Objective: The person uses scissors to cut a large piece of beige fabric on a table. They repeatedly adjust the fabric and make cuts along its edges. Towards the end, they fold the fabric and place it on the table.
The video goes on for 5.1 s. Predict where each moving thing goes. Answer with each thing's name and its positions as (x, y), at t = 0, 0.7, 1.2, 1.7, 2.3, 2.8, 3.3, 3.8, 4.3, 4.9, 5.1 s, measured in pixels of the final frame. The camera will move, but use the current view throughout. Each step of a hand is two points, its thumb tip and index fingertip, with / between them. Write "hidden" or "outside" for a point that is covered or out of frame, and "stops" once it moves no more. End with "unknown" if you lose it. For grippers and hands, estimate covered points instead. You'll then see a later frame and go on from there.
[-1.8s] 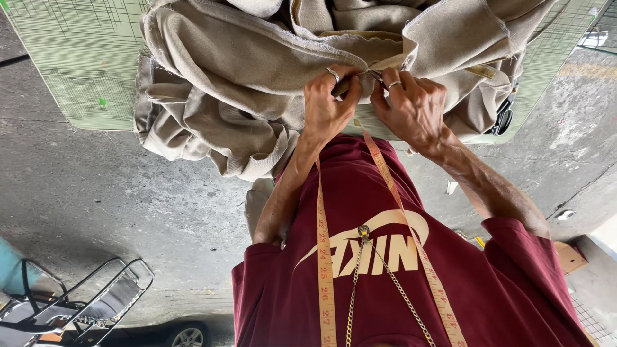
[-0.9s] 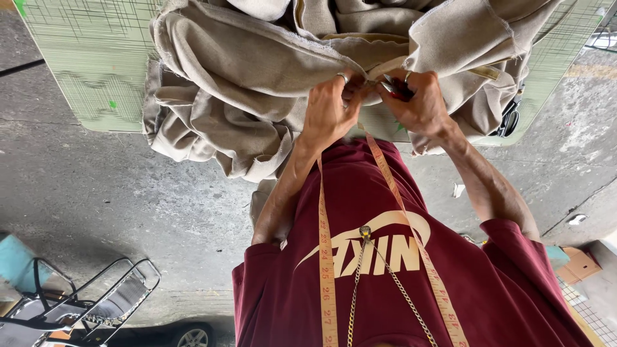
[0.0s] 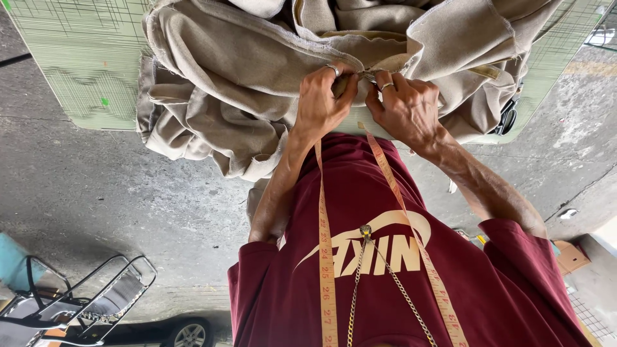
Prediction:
beige fabric: (335, 51) (336, 51) (337, 51) (337, 50) (335, 51) (329, 53) (331, 53) (332, 54) (340, 46) (370, 16) (365, 10)
small thread snips: (371, 77) (374, 81) (371, 79) (387, 82) (374, 77) (367, 78) (366, 82) (367, 81) (385, 90) (370, 88) (361, 94)
left hand: (355, 79)/(354, 79) (350, 81)/(354, 81) (355, 80)/(355, 81) (357, 85)/(356, 76) (354, 80)/(356, 75) (355, 87)/(359, 81) (342, 81)/(350, 74) (350, 83)/(356, 78) (343, 85)/(342, 82) (343, 93)/(334, 97) (335, 91)/(331, 97)
right hand: (373, 83)/(382, 80) (373, 85)/(381, 84) (369, 83)/(380, 81) (376, 90)/(379, 80) (373, 83)/(380, 78) (361, 86)/(371, 75) (362, 85)/(372, 81) (362, 83)/(374, 80) (363, 98)/(372, 72) (354, 90)/(363, 89) (348, 98)/(354, 88)

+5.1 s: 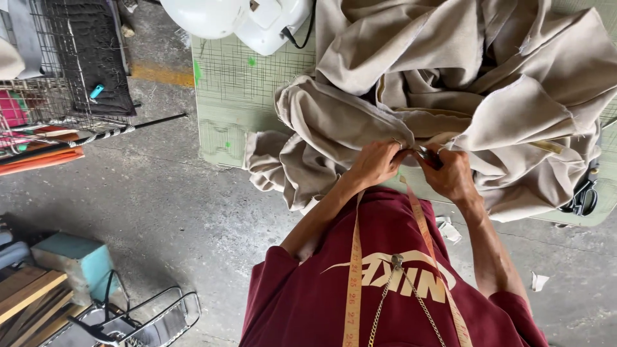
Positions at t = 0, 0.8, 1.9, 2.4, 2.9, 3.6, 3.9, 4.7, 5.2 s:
beige fabric: (434, 98) (427, 107) (420, 118) (437, 106) (443, 103) (426, 107) (423, 109) (420, 111) (418, 112)
small thread snips: (427, 156) (415, 148) (411, 144) (429, 153) (433, 154) (418, 147) (416, 143) (412, 141) (421, 151)
left hand: (405, 152)/(401, 157) (403, 143)/(405, 141) (400, 142)/(404, 141) (408, 158)/(394, 154) (409, 147)/(403, 149) (399, 138)/(402, 138) (400, 141)/(404, 140) (405, 147)/(408, 143) (404, 148)/(402, 143)
right hand: (416, 158)/(422, 151) (413, 152)/(417, 151) (410, 148)/(416, 152) (408, 153)/(424, 164) (416, 153)/(426, 163) (413, 149)/(419, 149) (413, 144)/(417, 149) (409, 147)/(415, 150) (408, 152)/(416, 152)

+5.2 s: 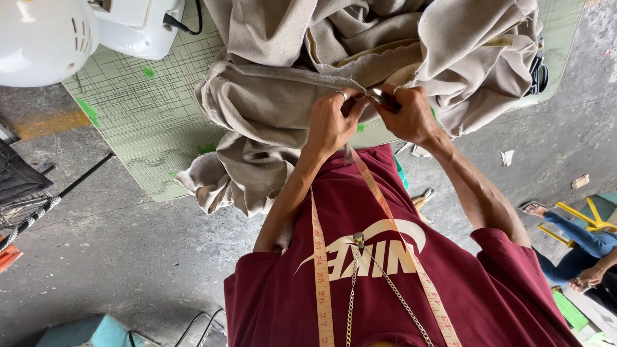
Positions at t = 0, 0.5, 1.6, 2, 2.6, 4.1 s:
small thread snips: (385, 99) (377, 102) (383, 97) (378, 100) (365, 96) (390, 93)
left hand: (366, 105)/(362, 99) (355, 92)/(359, 90) (357, 101)/(354, 101) (355, 97)/(357, 93) (354, 104)/(358, 98) (350, 110)/(347, 116)

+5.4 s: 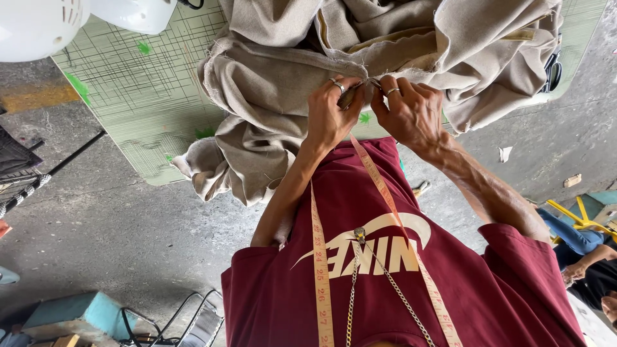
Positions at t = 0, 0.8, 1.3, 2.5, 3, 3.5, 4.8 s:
small thread snips: (377, 85) (371, 85) (384, 90) (369, 79) (366, 78) (365, 80) (371, 89)
right hand: (375, 89)/(384, 91) (372, 90)/(380, 89) (379, 95)/(384, 87) (370, 84)/(379, 86) (366, 85)/(374, 82) (365, 86)/(375, 84) (371, 95)/(378, 93)

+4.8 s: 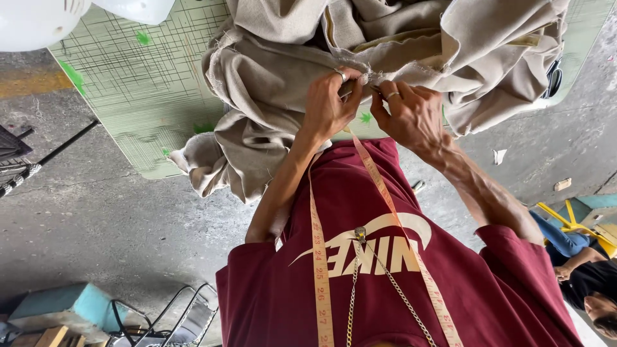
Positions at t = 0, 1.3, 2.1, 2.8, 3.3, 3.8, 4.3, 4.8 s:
small thread snips: (377, 90) (377, 82) (369, 80) (401, 72) (366, 84) (367, 84) (365, 77) (385, 82)
left hand: (360, 81)/(363, 82) (359, 82)/(361, 82) (360, 87)/(361, 84) (350, 80)/(348, 83) (355, 85)/(349, 87) (353, 85)/(348, 84) (359, 91)/(356, 85) (356, 88)/(350, 81)
right hand: (377, 96)/(383, 94) (376, 88)/(387, 88) (370, 88)/(380, 89) (377, 70)/(392, 76) (366, 91)/(375, 87) (366, 91)/(376, 89) (362, 83)/(373, 80) (365, 86)/(370, 94)

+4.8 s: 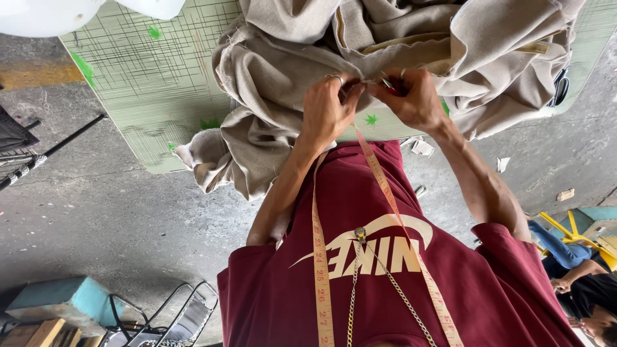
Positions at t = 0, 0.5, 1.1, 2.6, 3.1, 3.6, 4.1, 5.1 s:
beige fabric: (381, 53) (380, 54) (378, 54) (355, 39) (355, 39) (355, 39) (355, 39) (401, 40)
small thread snips: (391, 85) (401, 81) (367, 83) (397, 113) (402, 127) (412, 133) (417, 129) (374, 81)
white electric table fan: (56, 13) (56, 13) (56, 13) (56, 13) outside outside (13, 24) (7, 39)
left hand: (363, 90)/(357, 82) (348, 86)/(348, 84) (353, 85)/(354, 82) (156, 10)/outside outside outside outside (318, 118)/(308, 104)
right hand: (372, 88)/(376, 96) (382, 84)/(397, 71) (368, 88)/(376, 85) (384, 119)/(393, 119) (390, 136)/(394, 128) (400, 142)/(403, 139) (403, 132)/(409, 138) (363, 87)/(375, 96)

